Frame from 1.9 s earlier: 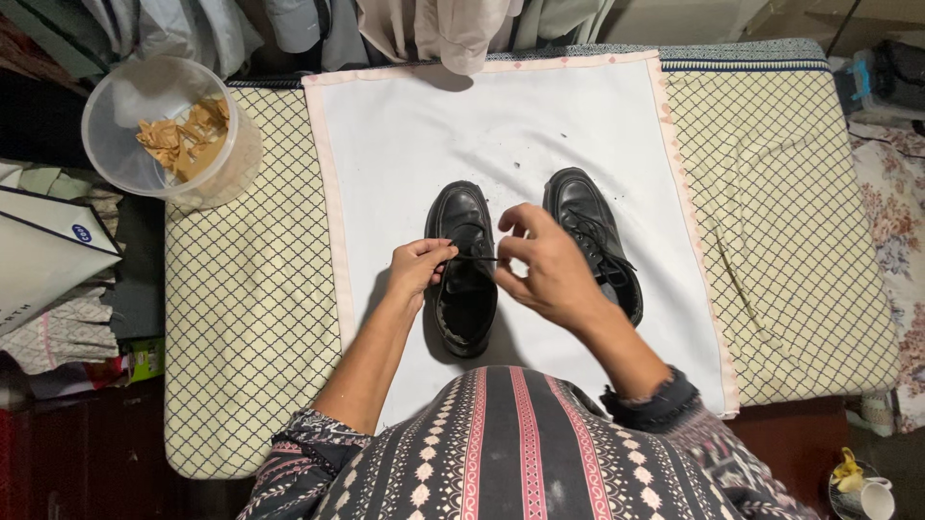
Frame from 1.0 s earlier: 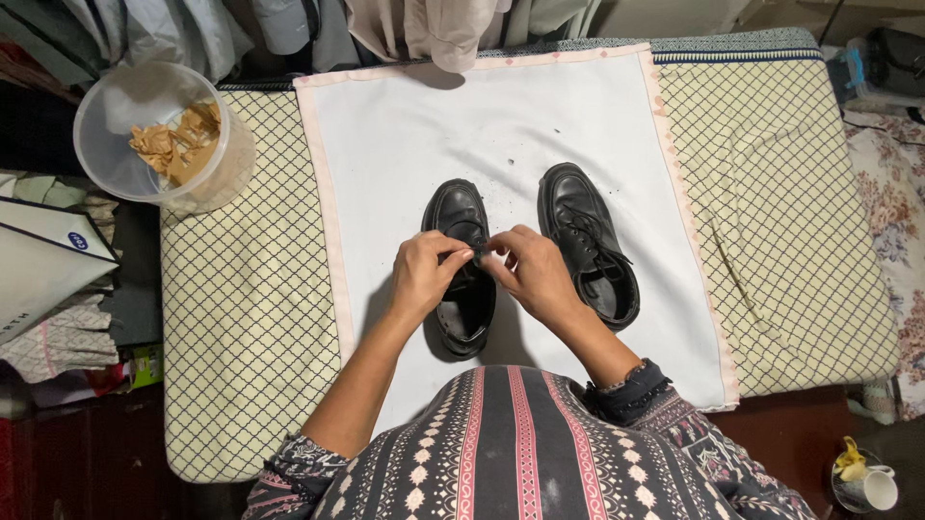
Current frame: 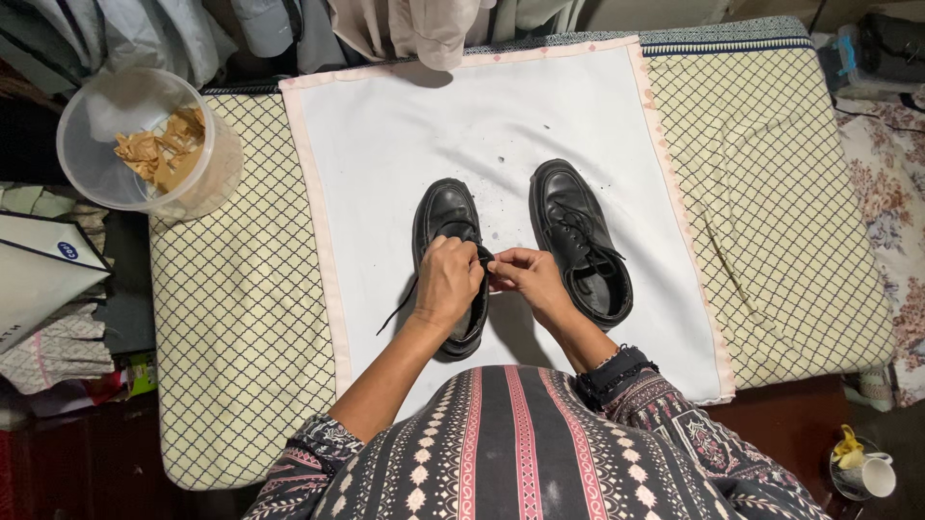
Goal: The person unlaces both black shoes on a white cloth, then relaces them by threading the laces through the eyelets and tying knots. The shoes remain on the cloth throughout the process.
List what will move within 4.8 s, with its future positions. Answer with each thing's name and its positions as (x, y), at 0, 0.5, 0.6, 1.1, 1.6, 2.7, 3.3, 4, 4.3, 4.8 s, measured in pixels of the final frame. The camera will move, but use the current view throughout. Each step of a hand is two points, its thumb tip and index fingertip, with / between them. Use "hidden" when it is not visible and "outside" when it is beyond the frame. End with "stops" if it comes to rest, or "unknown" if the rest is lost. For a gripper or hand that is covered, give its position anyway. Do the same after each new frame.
black shoelace: (483, 260) (484, 260) (484, 258) (483, 257) (484, 250) (473, 259) (475, 259) (463, 252) stops
left hand: (477, 259)/(470, 263) (482, 261)/(474, 263) (484, 261)/(474, 262) (482, 269)/(472, 257) (459, 278)/(448, 246) (455, 277)/(439, 257) (463, 280)/(437, 240) (447, 247)/(445, 251) (422, 284)/(409, 279) (450, 268)/(440, 267)
right hand: (494, 264)/(491, 265) (491, 263)/(487, 261) (492, 264)/(486, 258) (492, 255)/(487, 257) (551, 208)/(544, 217) (490, 277)/(502, 271) (542, 231)/(533, 233) (477, 264)/(493, 259) (490, 258)/(501, 252) (473, 267)/(479, 255)

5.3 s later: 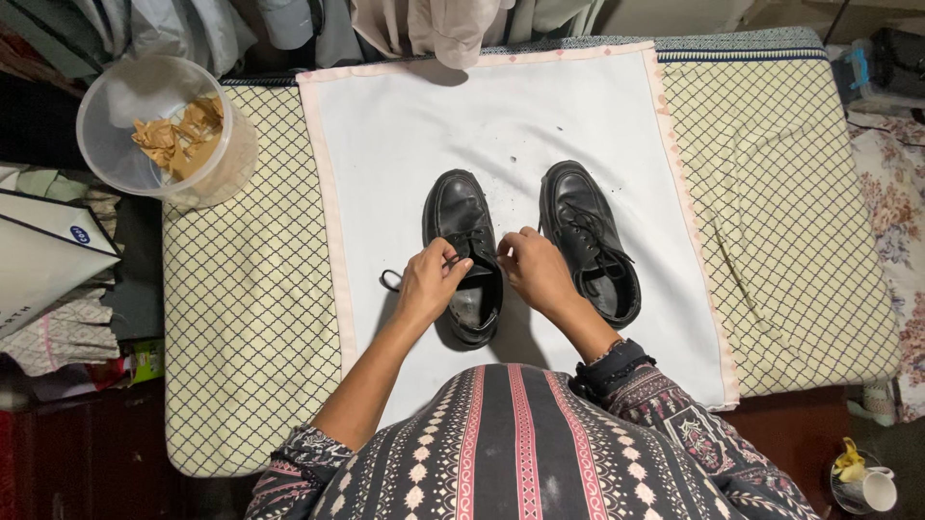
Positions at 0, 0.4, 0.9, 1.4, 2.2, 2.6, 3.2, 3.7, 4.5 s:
black shoelace: (467, 248) (471, 243) (474, 242) (473, 236) (479, 229) (477, 231) (473, 246) stops
left hand: (468, 262)/(450, 260) (470, 268)/(451, 257) (471, 268)/(453, 259) (467, 227)/(457, 231) (477, 253)/(476, 229) (473, 251)/(475, 239) (465, 249)/(468, 255) (423, 237)/(414, 238) (459, 260)/(451, 258)
right hand: (500, 256)/(504, 253) (491, 238)/(486, 230) (495, 236)/(497, 230) (465, 266)/(451, 251) (482, 231)/(476, 231) (480, 227)/(478, 224) (471, 260)/(480, 258) (517, 241)/(544, 255) (491, 267)/(490, 217)

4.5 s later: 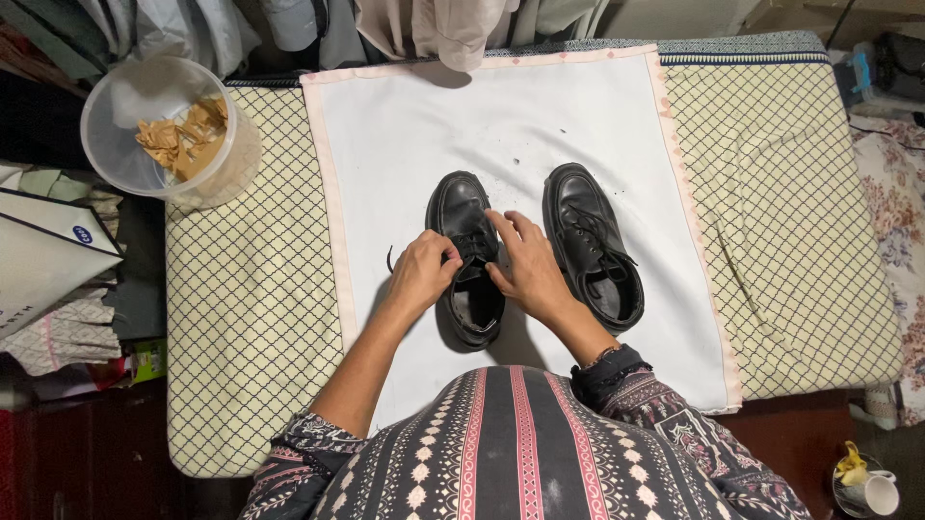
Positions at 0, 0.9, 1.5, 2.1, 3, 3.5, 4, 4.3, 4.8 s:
black shoelace: (465, 248) (485, 241) (473, 236) (482, 237) (474, 236) (474, 240) (474, 248) stops
left hand: (459, 262)/(450, 260) (477, 247)/(476, 238) (468, 227)/(459, 230) (471, 244)/(474, 236) (474, 256)/(469, 231) (468, 254)/(470, 241) (465, 251)/(465, 248) (467, 248)/(468, 255) (470, 253)/(470, 258)
right hand: (491, 269)/(490, 219) (489, 246)/(495, 249) (483, 244)/(474, 242) (472, 244)/(468, 242) (477, 240)/(472, 246) (478, 241)/(480, 234) (483, 256)/(491, 249) (490, 258)/(501, 244) (474, 261)/(485, 260)

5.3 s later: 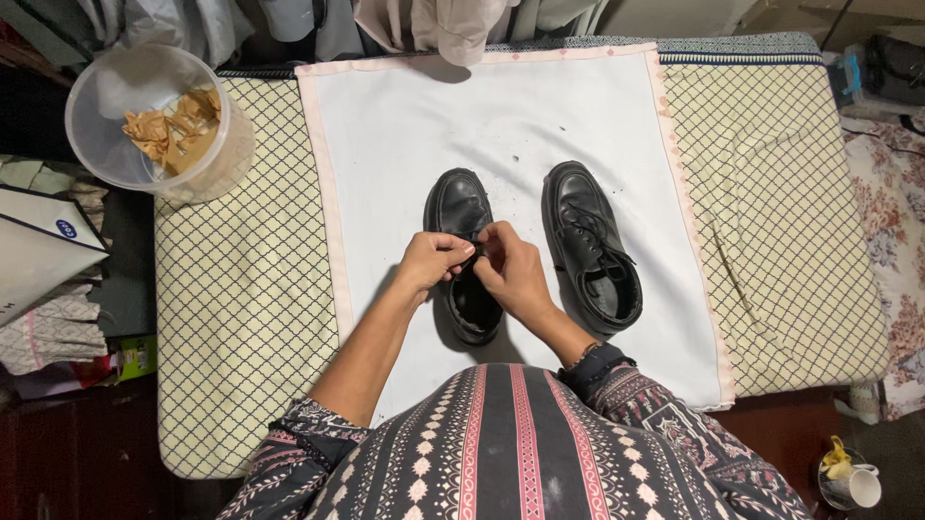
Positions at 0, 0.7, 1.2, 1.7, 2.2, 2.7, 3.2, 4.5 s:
black leather shoe: (591, 246) (591, 246) (591, 246) (600, 249) (614, 250) (617, 249) (597, 239) (594, 236)
black shoelace: (476, 248) (473, 251) (491, 252) (508, 243) stops
black shoelace: (590, 235) (590, 235) (590, 235) (597, 238) (637, 231) (655, 197) (590, 213) (587, 226)
left hand: (472, 249)/(472, 252) (464, 233)/(463, 232) (495, 242)/(495, 233) (589, 264)/(583, 243) (595, 257)/(598, 235) (599, 256)/(597, 233) (586, 218)/(574, 224) (559, 253)/(542, 247)
right hand: (481, 258)/(485, 239) (486, 293)/(488, 266) (509, 276)/(507, 253) (608, 246)/(609, 237) (659, 214)/(658, 215) (691, 153)/(673, 140) (602, 234)/(596, 221) (623, 240)/(625, 231)

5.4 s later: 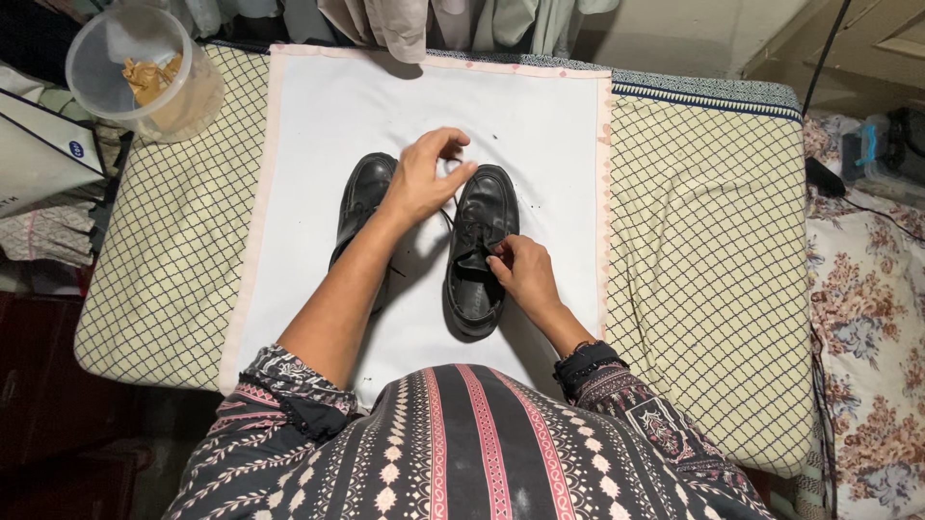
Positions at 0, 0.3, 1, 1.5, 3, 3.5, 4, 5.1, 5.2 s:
black shoelace: (465, 227) (465, 216) (470, 210) (474, 211) (459, 210) (463, 216) (447, 206) (542, 199) (559, 190)
left hand: (467, 164)/(456, 142) (468, 225)/(453, 226) (457, 206)/(453, 195) (467, 176)/(465, 177) (466, 214)/(433, 219) (462, 221)/(456, 214) (416, 155)/(416, 155) (456, 259)/(457, 224) (456, 259)/(458, 229)
right hand: (490, 259)/(500, 251) (486, 257)/(496, 251) (488, 257)/(500, 250) (488, 258)/(499, 251) (500, 249)/(506, 251) (501, 250)/(506, 252) (503, 249)/(507, 250) (578, 197)/(573, 199) (608, 187)/(596, 188)

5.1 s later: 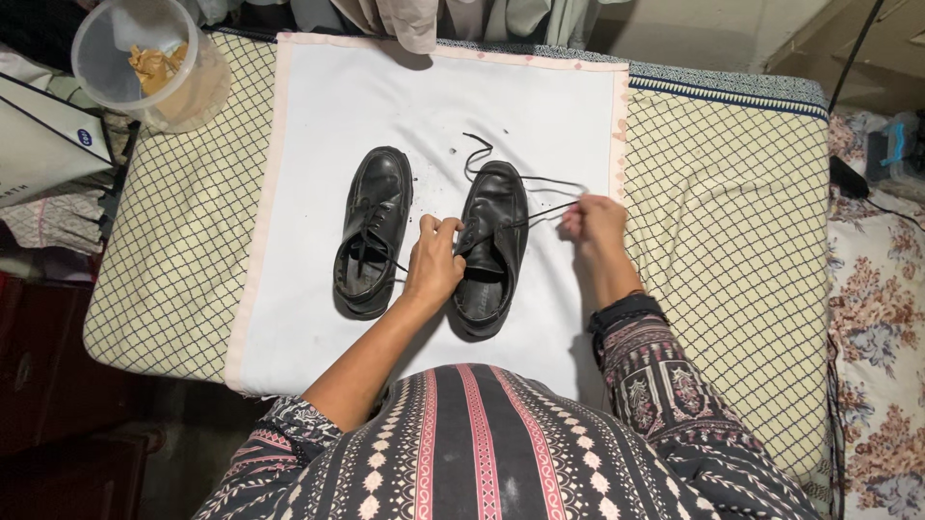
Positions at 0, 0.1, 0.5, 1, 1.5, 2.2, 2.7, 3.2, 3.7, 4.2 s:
black leather shoe: (373, 233) (373, 233) (373, 233) (358, 223) (323, 229) (334, 238) (349, 237) (364, 247) (383, 243) (380, 243)
black shoelace: (371, 230) (371, 230) (371, 230) (365, 216) (269, 200) (334, 221) (333, 220) (324, 204) (356, 213) (311, 215)
black shoelace: (546, 199) (564, 191) (569, 177) stops
left hand: (456, 260)/(458, 225) (457, 260)/(459, 230) (468, 264)/(464, 235) (356, 224)/(358, 216) (341, 232)/(350, 219) (365, 233)/(359, 233) (368, 223)/(374, 228) (380, 242)/(376, 219) (378, 218)/(364, 221) (310, 147)/(324, 151)
right hand: (583, 199)/(577, 201) (613, 190)/(601, 190) (575, 185)/(584, 188) (386, 241)/(398, 228) (331, 178)/(337, 188) (369, 234)/(380, 223) (368, 238)/(373, 227) (375, 194)/(370, 202) (389, 240)/(412, 229) (385, 249)/(399, 245)

